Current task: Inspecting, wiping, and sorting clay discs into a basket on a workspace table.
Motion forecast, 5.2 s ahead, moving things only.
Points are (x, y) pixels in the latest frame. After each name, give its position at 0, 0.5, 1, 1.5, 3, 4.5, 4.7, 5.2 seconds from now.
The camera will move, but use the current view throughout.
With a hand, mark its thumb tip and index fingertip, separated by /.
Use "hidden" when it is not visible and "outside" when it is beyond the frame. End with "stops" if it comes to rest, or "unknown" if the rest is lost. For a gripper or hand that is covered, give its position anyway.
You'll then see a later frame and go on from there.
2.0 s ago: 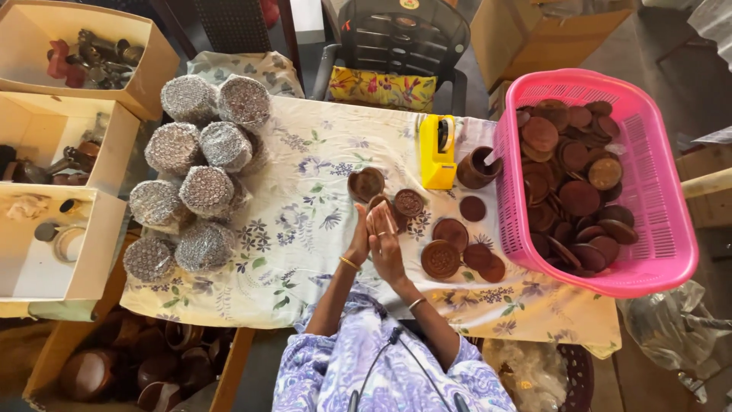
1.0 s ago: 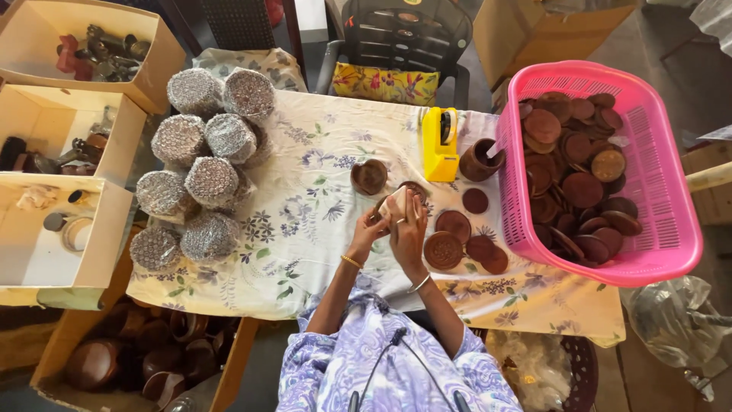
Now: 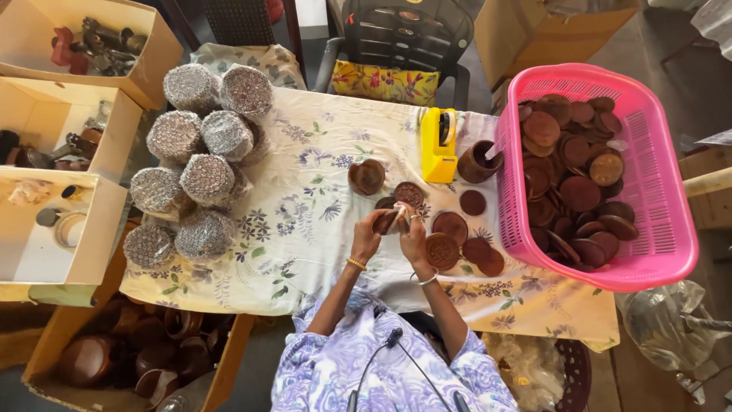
brown patterned clay disc: (385, 221) (388, 221) (393, 216) (398, 211) (391, 215) (385, 220) (378, 226) (384, 225)
small white wiping cloth: (405, 212) (407, 200) (384, 209) (414, 198) (406, 211) (400, 203) (386, 205) (397, 204)
left hand: (382, 225)/(389, 209) (388, 230)/(390, 217) (384, 228)/(381, 230) (396, 224)/(395, 207) (394, 227)/(394, 212) (392, 227)/(392, 213) (380, 229)/(378, 228) (392, 228)/(387, 222)
right hand: (398, 214)/(399, 203) (398, 213)/(398, 195) (380, 222)/(373, 205) (419, 210)/(418, 189) (410, 209)/(403, 202) (398, 212)/(396, 207) (383, 226)/(388, 200) (397, 215)/(396, 199)

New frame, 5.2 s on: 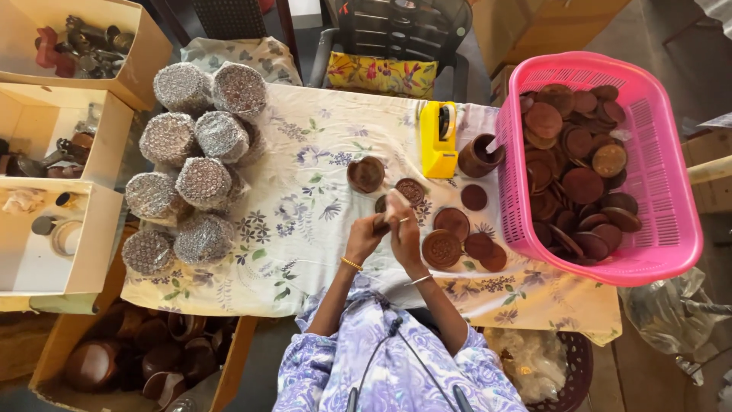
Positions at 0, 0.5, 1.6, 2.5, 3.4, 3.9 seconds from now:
small white wiping cloth: (396, 203) (394, 203) (395, 199) (378, 214) stops
right hand: (396, 213)/(394, 197) (400, 207)/(391, 199) (392, 206)/(389, 192) (382, 223)/(371, 211) (381, 223)/(368, 210) (383, 219)/(380, 201)

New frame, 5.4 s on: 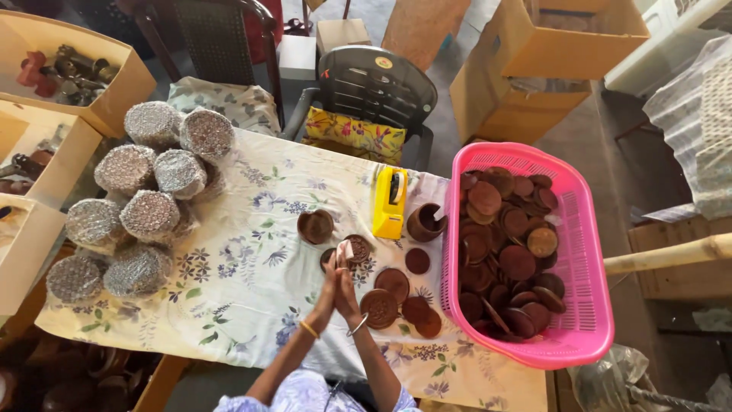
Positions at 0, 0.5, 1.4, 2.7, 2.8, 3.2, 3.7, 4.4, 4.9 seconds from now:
brown patterned clay disc: hidden hidden hidden (314, 235) (316, 253) (311, 246) (307, 248) (299, 247) (290, 250)
small white wiping cloth: (344, 252) (336, 238) hidden (311, 251) (327, 241) (309, 252) (301, 250) (302, 242) (293, 233)
left hand: (329, 266)/(336, 252) (314, 242)/(338, 221) (344, 256)/(329, 221) (290, 230)/(321, 222) (297, 236)/(326, 232) (289, 232)/(319, 229) (286, 232)/(321, 239) (274, 228)/(313, 228) (267, 224)/(310, 226)
right hand: (335, 269)/(343, 246) (331, 261)/(329, 239) (353, 246)/(324, 229) (306, 255)/(307, 241) (318, 246)/(317, 236) (300, 258)/(301, 247) (297, 258)/(294, 242) (304, 255)/(297, 235) (275, 262)/(285, 233)

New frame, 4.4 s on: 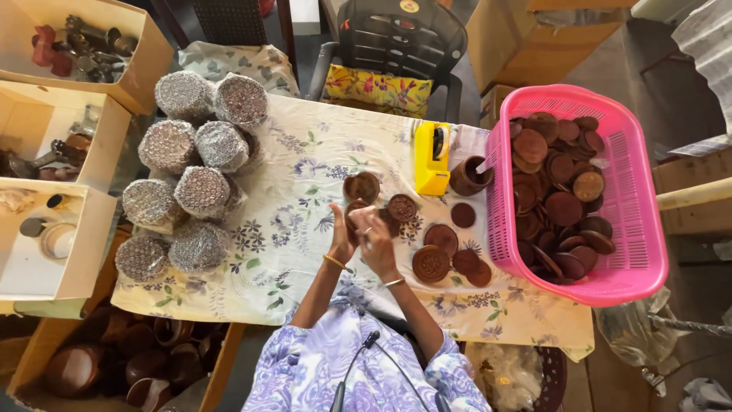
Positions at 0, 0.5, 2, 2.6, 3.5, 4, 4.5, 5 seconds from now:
brown patterned clay disc: (353, 222) (347, 226) (364, 225) (367, 229) (362, 208) (376, 205) (376, 208) (373, 219)
small white wiping cloth: (361, 217) (354, 209) (372, 218) (385, 211) (360, 222) (375, 217) (382, 214) (386, 209)
left hand: (328, 205)/(364, 202) (323, 201)/(362, 199) (347, 211)/(373, 202) (350, 213)/(374, 205) (337, 205)/(362, 204) (357, 206)/(368, 205) stops
right hand: (364, 230)/(357, 210) (340, 240)/(346, 210) (372, 224)/(368, 210) (379, 222)/(373, 207) (363, 232)/(357, 226) (371, 224)/(372, 213) (376, 222)/(375, 214) (383, 216)/(383, 206)

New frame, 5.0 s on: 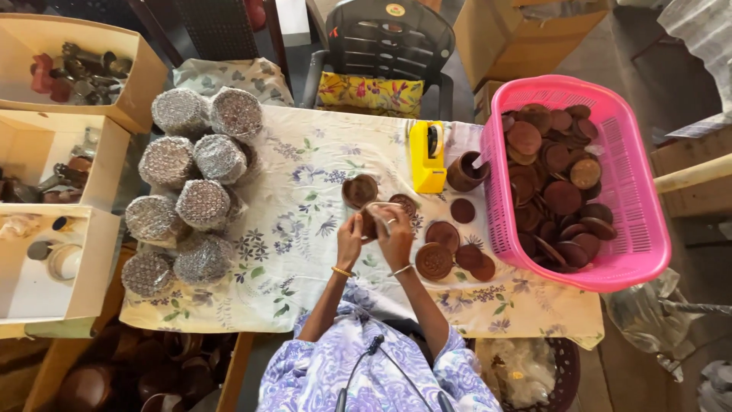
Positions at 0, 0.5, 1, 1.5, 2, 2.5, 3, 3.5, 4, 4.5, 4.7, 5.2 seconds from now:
brown patterned clay disc: (369, 222) (374, 235) (365, 218) (359, 208) (375, 238) (362, 217) (362, 225) (368, 250) (354, 228) (353, 221) (363, 238) (366, 247)
small white wiping cloth: (381, 211) (377, 207) (379, 211) (371, 213) (377, 221) (375, 213) (375, 214) (371, 239) (364, 219) (368, 217) (371, 227) (367, 228)
left hand: (358, 214)/(367, 213) (369, 225)/(373, 222) (348, 215)/(361, 217) (356, 209)/(366, 219) (367, 229)/(365, 239) (358, 217)/(366, 231) (357, 220)/(360, 237) (362, 230)/(377, 232) (344, 216)/(349, 235) (346, 219)/(354, 226) (353, 226)/(362, 236) (361, 235)/(358, 248)
right hand: (379, 217)/(378, 208) (382, 211)/(377, 199) (379, 217)/(378, 201) (369, 222)/(373, 204) (383, 222)/(368, 221) (384, 217)/(383, 200) (374, 223)/(366, 208) (376, 227)/(363, 234) (374, 223)/(369, 207) (373, 221)/(373, 206) (376, 224)/(363, 223) (377, 223)/(364, 223)

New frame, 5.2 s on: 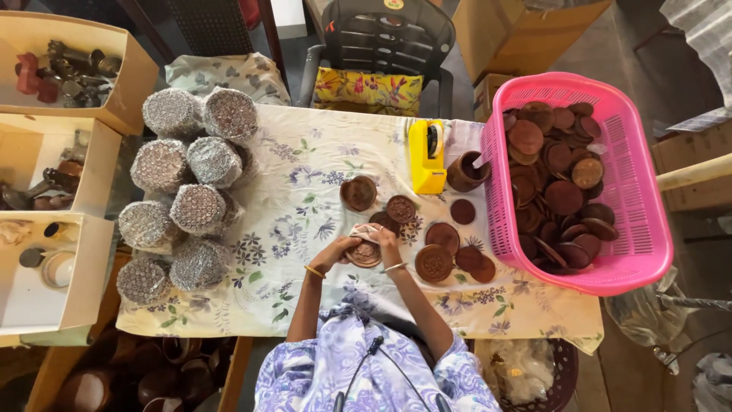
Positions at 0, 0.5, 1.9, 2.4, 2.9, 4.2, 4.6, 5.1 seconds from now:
brown patterned clay disc: (364, 251) (360, 225) (346, 239) (334, 228) (349, 238) hidden (354, 231) (353, 223)
small white wiping cloth: (365, 231) (373, 219) (357, 233) (343, 240) (356, 239) (356, 230) (359, 225) (362, 215)
left hand: (358, 238)/(355, 251) (354, 221)/(356, 239) (344, 234)/(348, 251) (330, 228)/(330, 219) (340, 235)/(349, 213) (347, 225)/(368, 213) (349, 215)/(371, 210) (341, 209)/(363, 201)
right hand: (374, 226)/(362, 226) (378, 225)/(378, 210) (374, 232)/(367, 218) (340, 251)/(344, 234) (348, 250)/(353, 225) (359, 233)/(364, 208) (363, 232)/(361, 216) (366, 226)/(363, 215)

